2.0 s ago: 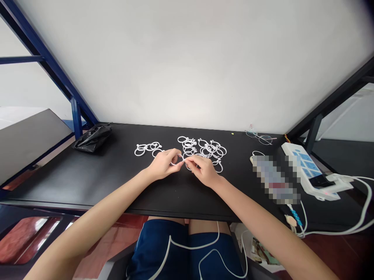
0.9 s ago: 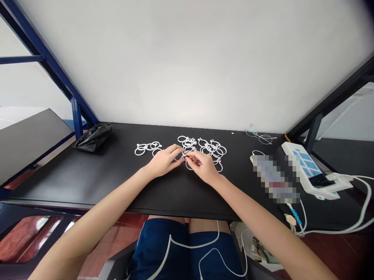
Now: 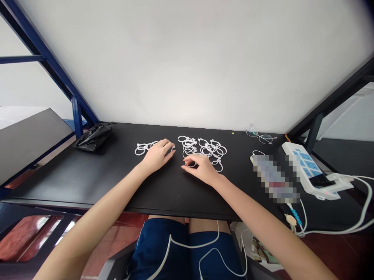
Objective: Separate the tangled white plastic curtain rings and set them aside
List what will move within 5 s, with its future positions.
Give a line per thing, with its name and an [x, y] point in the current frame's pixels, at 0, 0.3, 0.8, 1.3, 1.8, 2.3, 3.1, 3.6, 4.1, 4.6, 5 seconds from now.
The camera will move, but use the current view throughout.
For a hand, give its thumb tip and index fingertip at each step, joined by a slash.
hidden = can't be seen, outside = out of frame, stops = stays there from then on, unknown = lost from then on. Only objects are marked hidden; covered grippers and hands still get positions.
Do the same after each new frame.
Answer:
white plastic curtain ring: [190, 163] [190, 163] [190, 163] [190, 163] [190, 163] [190, 163] [193, 156] [194, 156] [190, 157] stops
left hand: [173, 150]/[175, 148] [174, 150]/[175, 147] [174, 151]/[175, 150] [173, 150]/[174, 148] [172, 148]/[172, 150] [170, 149]/[168, 152] [168, 149]/[167, 153] [169, 151]/[170, 153] [163, 158]/[173, 156] [160, 156]/[170, 157] [161, 156]/[170, 157]
right hand: [183, 167]/[184, 164] [184, 167]/[184, 165] [185, 167]/[184, 167] [185, 166]/[183, 167] [187, 166]/[184, 167] [188, 164]/[182, 163] [197, 153]/[190, 152] [194, 152]/[193, 154] [191, 156]/[190, 158] stops

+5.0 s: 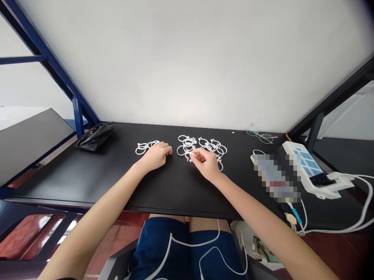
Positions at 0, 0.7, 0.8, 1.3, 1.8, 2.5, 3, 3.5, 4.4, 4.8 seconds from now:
left hand: [161, 155]/[170, 156] [155, 152]/[156, 152] [155, 152]/[156, 151] [149, 150]/[151, 148] [148, 145]/[146, 144] [161, 149]/[161, 141] [159, 143]/[159, 140] [155, 143]/[158, 139] [197, 167]/[199, 148] [189, 156]/[189, 147]
right hand: [191, 155]/[191, 157] [192, 155]/[191, 158] [192, 155]/[191, 158] [191, 156]/[190, 158] [191, 155]/[191, 158] [192, 155]/[191, 158] [192, 155]/[191, 158] [192, 155]/[191, 158] [190, 153]/[186, 156] [196, 148]/[190, 153]

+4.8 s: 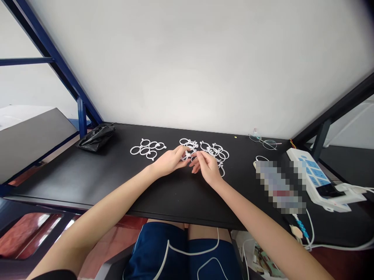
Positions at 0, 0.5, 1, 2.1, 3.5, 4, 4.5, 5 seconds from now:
left hand: [189, 160]/[190, 151] [189, 163]/[191, 151] [192, 166]/[187, 158] [192, 166]/[187, 157] [192, 167]/[186, 161] stops
right hand: [197, 152]/[191, 158] [191, 159]/[190, 160] [189, 162]/[186, 161] [189, 162]/[187, 158] [187, 165]/[188, 166] [187, 165]/[189, 169] [187, 166]/[189, 169] [188, 165]/[187, 167]

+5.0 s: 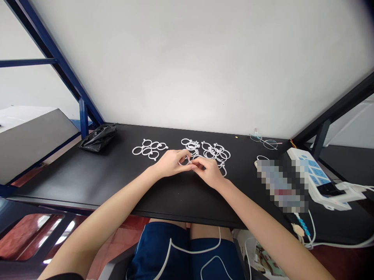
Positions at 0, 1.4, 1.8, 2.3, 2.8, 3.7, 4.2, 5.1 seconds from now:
white plastic curtain ring: [185, 160] hidden hidden [154, 153] stops
left hand: [195, 167]/[187, 160] [169, 145]/[165, 147] [163, 148]/[162, 149] [188, 160]/[188, 152] [187, 160]/[187, 157] [190, 159]/[187, 153] [190, 159]/[189, 151] [193, 161]/[192, 155]
right hand: [190, 165]/[190, 166] [193, 161]/[191, 165] [194, 161]/[192, 165] [193, 161]/[192, 164] [193, 161]/[191, 164] [197, 157]/[194, 154] [197, 157]/[194, 156] [195, 161]/[197, 169]

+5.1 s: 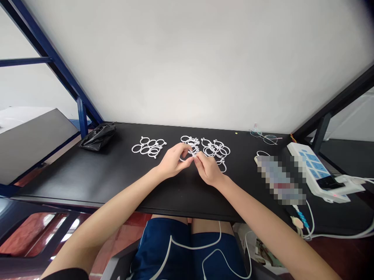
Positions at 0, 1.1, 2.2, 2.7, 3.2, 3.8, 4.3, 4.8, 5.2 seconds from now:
white plastic curtain ring: [185, 156] [183, 157] [171, 143] [167, 147] [164, 148] stops
left hand: [192, 157]/[192, 152] [190, 158]/[189, 156] [179, 146]/[173, 142] [170, 147]/[168, 146] [191, 158]/[195, 144] [189, 156]/[193, 153] [189, 156]/[196, 149] [191, 155]/[197, 151] [191, 155]/[197, 152]
right hand: [195, 158]/[197, 165] [195, 162]/[197, 170] [205, 150]/[204, 156] [201, 153]/[201, 158] [205, 150]/[201, 152] [203, 151]/[200, 152] [204, 148]/[203, 151] [202, 151]/[199, 145] [201, 152]/[198, 146]

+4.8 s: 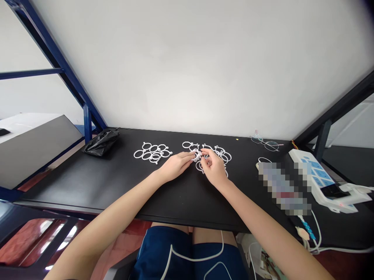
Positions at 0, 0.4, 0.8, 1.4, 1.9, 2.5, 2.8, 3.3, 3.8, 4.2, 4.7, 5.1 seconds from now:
white plastic curtain ring: [196, 156] [196, 157] [196, 158] [196, 158] [194, 159] [188, 172] [186, 170] [186, 166] [190, 166] [190, 165] [190, 162] [191, 161]
left hand: [192, 162]/[198, 157] [192, 161]/[198, 158] [193, 163]/[198, 162] [194, 162]/[197, 164] [193, 162]/[196, 161] [191, 163]/[194, 153] [183, 167]/[194, 156] [187, 162]/[184, 162] [186, 161]/[187, 163] [194, 165]/[192, 154] [196, 168]/[195, 158] [196, 163]/[193, 156]
right hand: [203, 157]/[200, 152] [202, 158]/[199, 153] [200, 159]/[197, 154] [197, 160]/[196, 154] [200, 157]/[197, 156] [201, 157]/[199, 156] [202, 156]/[200, 156] [202, 157]/[200, 156] [202, 157]/[199, 157] [198, 161]/[195, 160] stops

